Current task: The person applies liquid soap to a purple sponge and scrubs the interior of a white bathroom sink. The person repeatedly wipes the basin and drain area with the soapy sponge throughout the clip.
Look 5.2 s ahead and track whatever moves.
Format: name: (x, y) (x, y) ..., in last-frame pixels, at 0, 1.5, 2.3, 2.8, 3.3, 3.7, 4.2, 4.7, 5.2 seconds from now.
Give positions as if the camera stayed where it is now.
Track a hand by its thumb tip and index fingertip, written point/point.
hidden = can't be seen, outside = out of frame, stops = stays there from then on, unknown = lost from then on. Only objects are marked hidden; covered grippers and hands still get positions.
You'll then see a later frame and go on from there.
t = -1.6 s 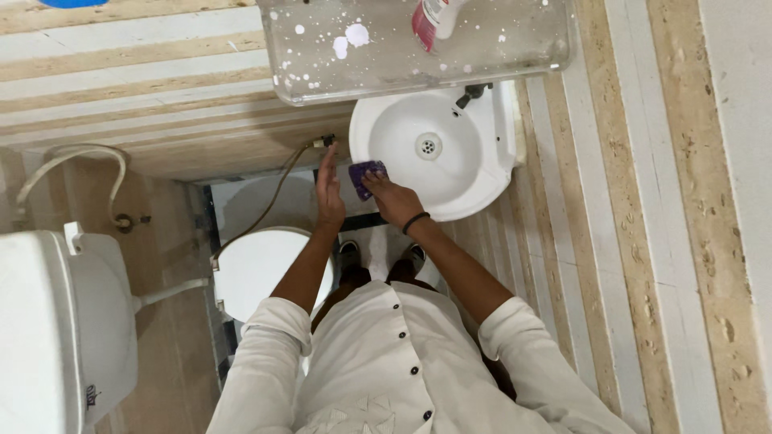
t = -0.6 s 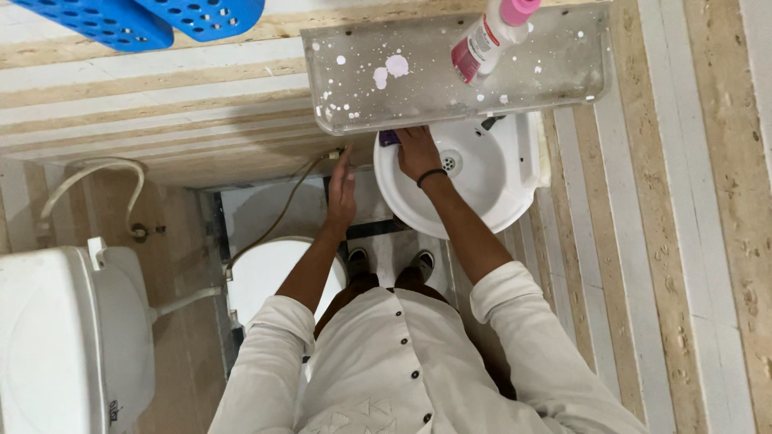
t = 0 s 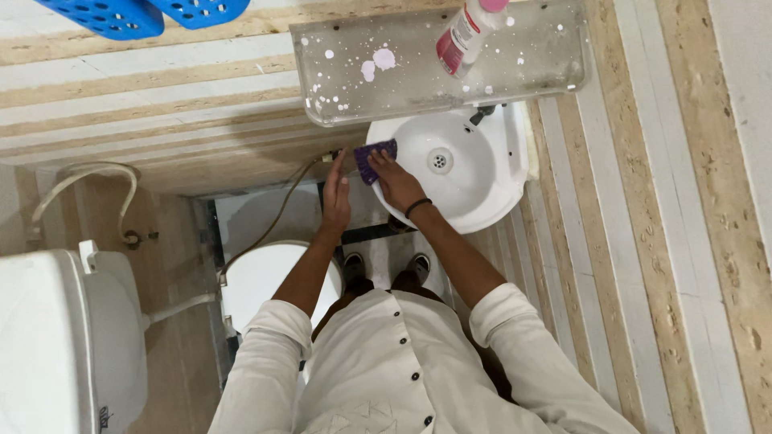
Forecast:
purple sponge: (375, 160) (374, 166) (377, 141) (376, 152) (374, 172) (397, 161) (374, 165) (385, 135) (381, 136)
right hand: (382, 179)/(370, 158) (378, 184)/(368, 162) (386, 147)/(380, 133) (379, 171)/(369, 148) (384, 185)/(370, 169) (407, 162)/(402, 151) (379, 180)/(367, 161) (390, 153)/(376, 129) (390, 143)/(382, 129)

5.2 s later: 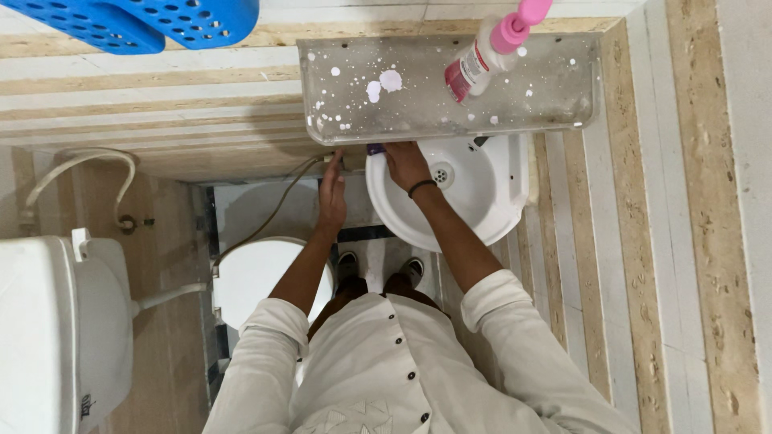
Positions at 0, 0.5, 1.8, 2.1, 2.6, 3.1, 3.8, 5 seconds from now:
purple sponge: (379, 147) (378, 155) (387, 164) (389, 162) (375, 161) (372, 176) (385, 183) (377, 190)
left hand: (339, 176)/(338, 152) (340, 181)/(339, 157) (343, 191)/(340, 169) (342, 190)/(340, 166) (337, 191)/(336, 167) (338, 192)/(339, 168) (339, 195)/(342, 171) (351, 192)/(353, 168)
right hand: (387, 154)/(380, 139) (383, 174)/(370, 154) (391, 160)/(388, 150) (395, 162)/(392, 151) (374, 186)/(367, 171) (376, 195)/(367, 171) (397, 190)/(390, 170) (388, 203)/(378, 184)

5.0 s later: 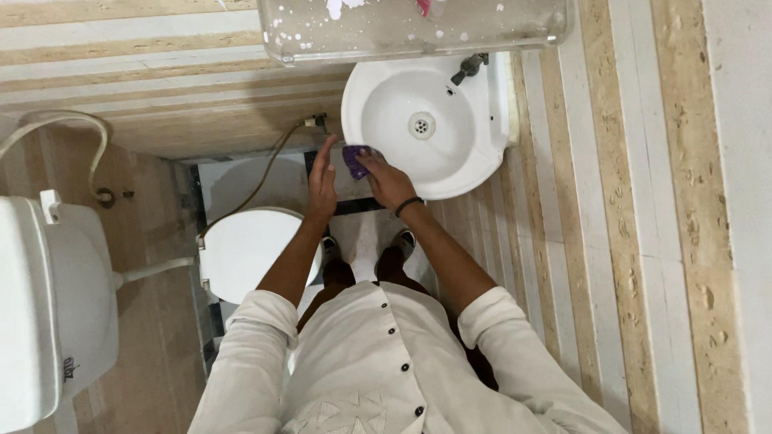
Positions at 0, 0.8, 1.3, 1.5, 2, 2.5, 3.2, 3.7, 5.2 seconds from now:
purple sponge: (358, 162) (385, 171) (380, 167) (382, 173) (428, 175) (456, 165) (451, 168) (463, 154) (464, 154)
left hand: (330, 162)/(331, 139) (334, 161)/(339, 136) (341, 162)/(345, 138) (345, 164)/(351, 139) (380, 161)/(390, 139) (392, 158)/(401, 135) (398, 153)/(409, 131) (399, 148)/(408, 128) (402, 152)/(413, 132)
right hand: (371, 174)/(359, 155) (377, 189)/(380, 162) (378, 186)/(377, 160) (381, 189)/(377, 165) (417, 196)/(422, 171) (444, 181)/(451, 159) (439, 184)/(446, 162) (450, 170)/(460, 146) (456, 173)/(457, 151)

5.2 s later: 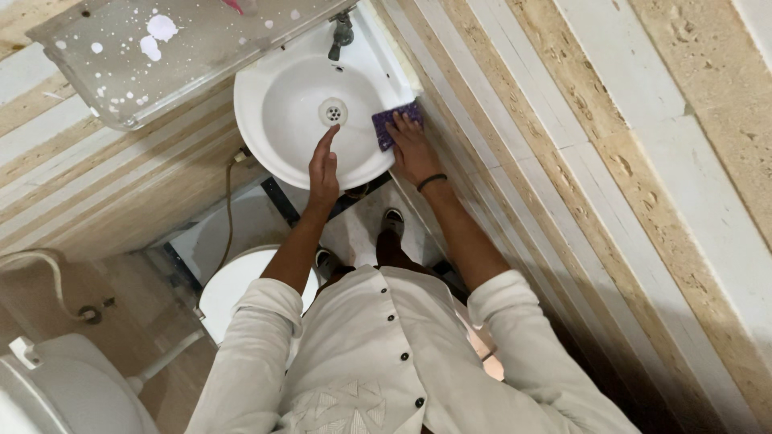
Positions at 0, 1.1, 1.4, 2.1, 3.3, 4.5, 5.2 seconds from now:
purple sponge: (396, 124) (402, 112) (375, 154) (393, 136) (389, 146) (370, 172) (400, 134)
left hand: (332, 150)/(335, 127) (330, 151)/(332, 128) (329, 151)/(333, 128) (332, 153)/(333, 129) (335, 155)/(333, 130) (308, 175)/(309, 150) (303, 183)/(303, 159)
right hand: (397, 145)/(388, 124) (409, 127)/(404, 110) (385, 169)/(374, 152) (395, 155)/(391, 129) (393, 165)/(381, 143) (374, 192)/(363, 170) (411, 145)/(411, 134)

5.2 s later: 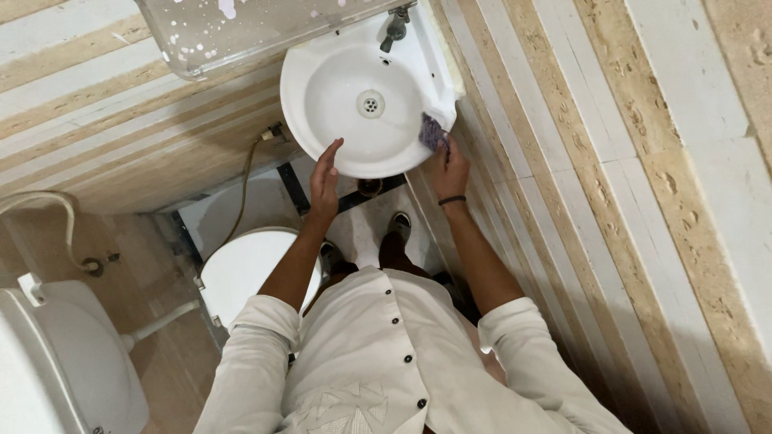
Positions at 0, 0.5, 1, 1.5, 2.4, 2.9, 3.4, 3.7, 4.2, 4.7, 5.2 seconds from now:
purple sponge: (432, 133) (406, 165) (377, 165) (402, 156) (352, 155) (369, 156) (339, 159) (323, 141) (319, 125) (318, 123) (315, 98)
left hand: (334, 165)/(337, 142) (333, 167)/(334, 144) (320, 168)/(320, 145) (311, 171)/(312, 146) (295, 173)/(295, 150) (296, 171)/(296, 146) (295, 166)/(294, 144) (291, 162)/(287, 140) (283, 154)/(279, 133) (280, 147)/(277, 127) (277, 146)/(274, 125)
right hand: (442, 145)/(442, 134) (405, 182)/(398, 160) (378, 176)/(371, 161) (404, 167)/(398, 150) (349, 172)/(347, 153) (371, 168)/(366, 149) (342, 181)/(327, 159) (334, 163)/(316, 140) (339, 139)/(325, 122) (332, 141)/(308, 126) (331, 106)/(317, 91)

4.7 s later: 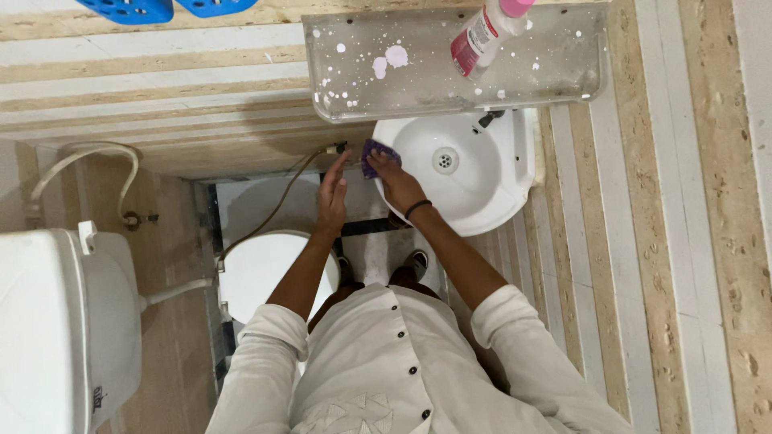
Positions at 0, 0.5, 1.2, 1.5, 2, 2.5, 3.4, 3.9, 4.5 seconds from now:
purple sponge: (380, 158) (386, 135) (379, 135) (378, 148) (392, 129) (389, 143) (376, 159) (391, 125) (408, 135)
right hand: (387, 179)/(370, 158) (399, 147)/(391, 129) (388, 147)/(380, 128) (392, 162)/(383, 147) (401, 128)/(402, 111) (403, 143)/(391, 126) (386, 171)/(372, 157) (400, 137)/(395, 118) (422, 133)/(416, 120)

